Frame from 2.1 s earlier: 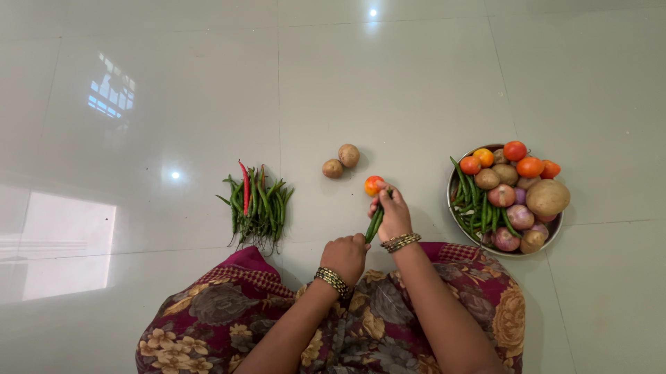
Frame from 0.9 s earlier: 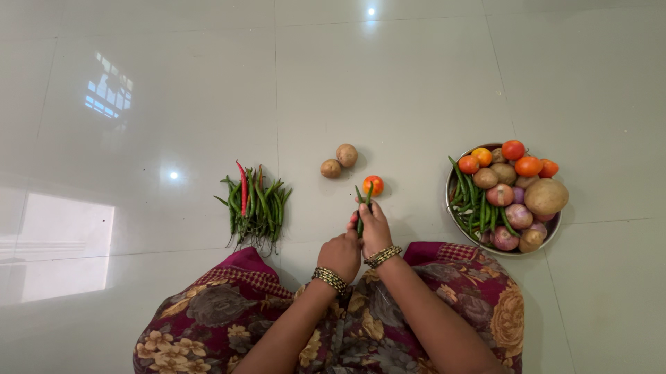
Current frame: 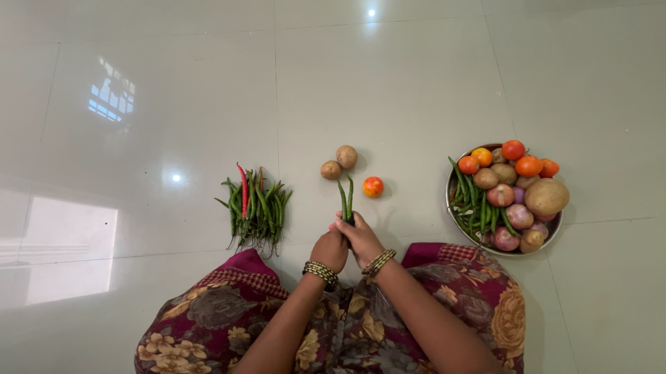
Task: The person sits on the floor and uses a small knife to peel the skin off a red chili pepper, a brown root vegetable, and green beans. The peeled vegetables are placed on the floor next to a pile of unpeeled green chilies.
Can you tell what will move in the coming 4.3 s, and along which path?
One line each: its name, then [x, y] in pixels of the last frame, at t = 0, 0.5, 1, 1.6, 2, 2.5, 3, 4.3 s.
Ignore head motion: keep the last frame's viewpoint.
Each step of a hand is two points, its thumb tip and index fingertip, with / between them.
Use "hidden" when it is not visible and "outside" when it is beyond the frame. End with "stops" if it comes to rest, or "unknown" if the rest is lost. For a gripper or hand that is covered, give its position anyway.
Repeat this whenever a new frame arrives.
pair of green chilies: [348, 205] [357, 207] [369, 215] [368, 211] [357, 206] [368, 210] [377, 216] [361, 209]
small black cloth: hidden hidden hidden [358, 213] [365, 211] [377, 204] [390, 200] [365, 207]
left hand: [346, 236]/[345, 239] [353, 240]/[347, 238] [365, 242]/[354, 246] [365, 235]/[362, 249] [352, 226]/[356, 240] [360, 231]/[361, 245] [367, 242]/[363, 255] [358, 239]/[350, 238]
right hand: [339, 219]/[338, 216] [351, 211]/[347, 207] [367, 200]/[364, 196] [386, 187]/[358, 194] [349, 210]/[341, 208] [364, 197]/[358, 197] [395, 182]/[380, 187] [356, 205]/[355, 199]

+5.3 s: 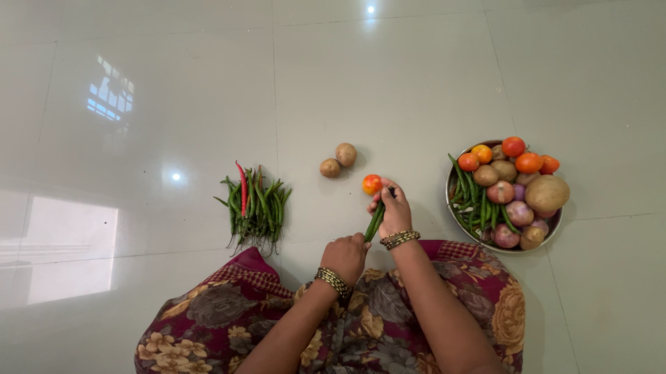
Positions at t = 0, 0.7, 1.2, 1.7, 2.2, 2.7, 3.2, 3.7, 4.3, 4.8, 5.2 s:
pair of green chilies: [376, 218] [354, 204] [352, 202] [360, 209] [374, 217] [351, 199] [352, 203] [360, 209] [375, 217] [351, 206] [350, 202]
small black cloth: [389, 193] [359, 211] [355, 218] [364, 209] [387, 194] [355, 214] [355, 219] [365, 210] [387, 196] [359, 218] [354, 215]
left hand: [369, 244]/[358, 250] [349, 232]/[344, 236] [347, 237]/[343, 235] [357, 238]/[349, 237] [366, 245]/[355, 250] [347, 229]/[343, 233] [348, 237]/[343, 233] [358, 237]/[350, 240] [368, 244]/[357, 249] [351, 230]/[342, 238] [349, 234]/[346, 236]
right hand: [386, 188]/[381, 180] [352, 210]/[350, 200] [345, 218]/[344, 205] [355, 211]/[356, 200] [381, 191]/[380, 180] [346, 213]/[343, 205] [345, 218]/[345, 205] [355, 211]/[355, 198] [380, 193]/[379, 184] [371, 199]/[357, 199] [351, 214]/[343, 209]

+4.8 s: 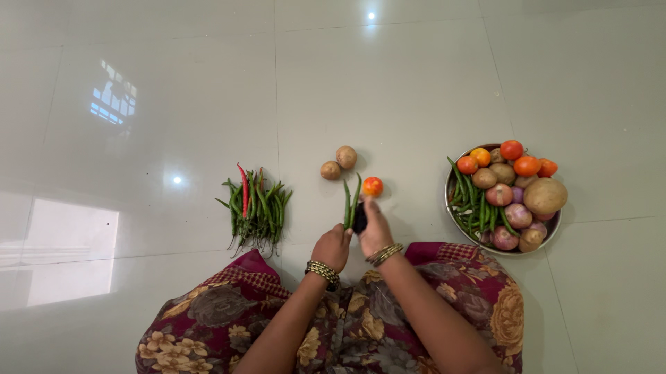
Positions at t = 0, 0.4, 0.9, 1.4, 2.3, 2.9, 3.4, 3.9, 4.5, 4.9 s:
pair of green chilies: [351, 206] [350, 202] [362, 212] [367, 215] [357, 207] [368, 215] [374, 220] [351, 205] [360, 211] [368, 215]
small black cloth: [359, 218] [354, 215] [367, 206] [379, 207] [360, 213] [374, 203] [386, 197] [353, 217] [365, 209] [374, 204]
left hand: [351, 230]/[342, 238] [349, 234]/[346, 236] [361, 237]/[354, 241] [361, 239]/[354, 246] [355, 239]/[349, 241] [364, 241]/[354, 246] [366, 245]/[356, 249] [347, 235]/[345, 236] [357, 239]/[350, 241] [363, 241]/[354, 246]
right hand: [371, 199]/[357, 199] [351, 214]/[343, 209] [367, 202]/[359, 204] [390, 189]/[380, 183] [352, 214]/[350, 205] [366, 202]/[364, 194] [385, 191]/[380, 186] [344, 219]/[345, 209] [356, 211]/[355, 205] [366, 205]/[367, 195]

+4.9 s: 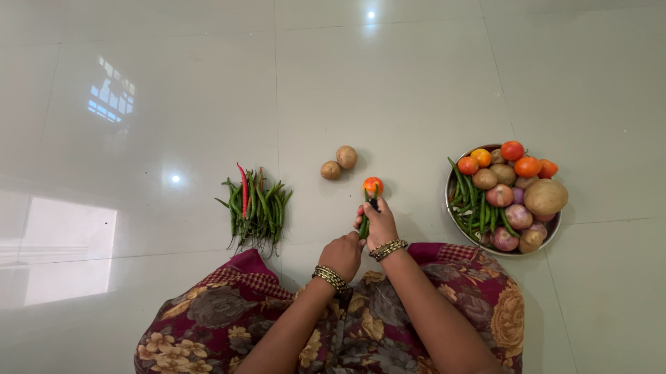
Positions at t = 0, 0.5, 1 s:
pair of green chilies: [367, 215] [375, 219] [384, 219]
small black cloth: [374, 204] [385, 202] [387, 217]
left hand: [363, 241]/[354, 245] [367, 245]/[356, 250] [374, 262]/[362, 255]
right hand: [366, 205]/[367, 194] [394, 189]/[388, 183] [378, 218]/[379, 206]

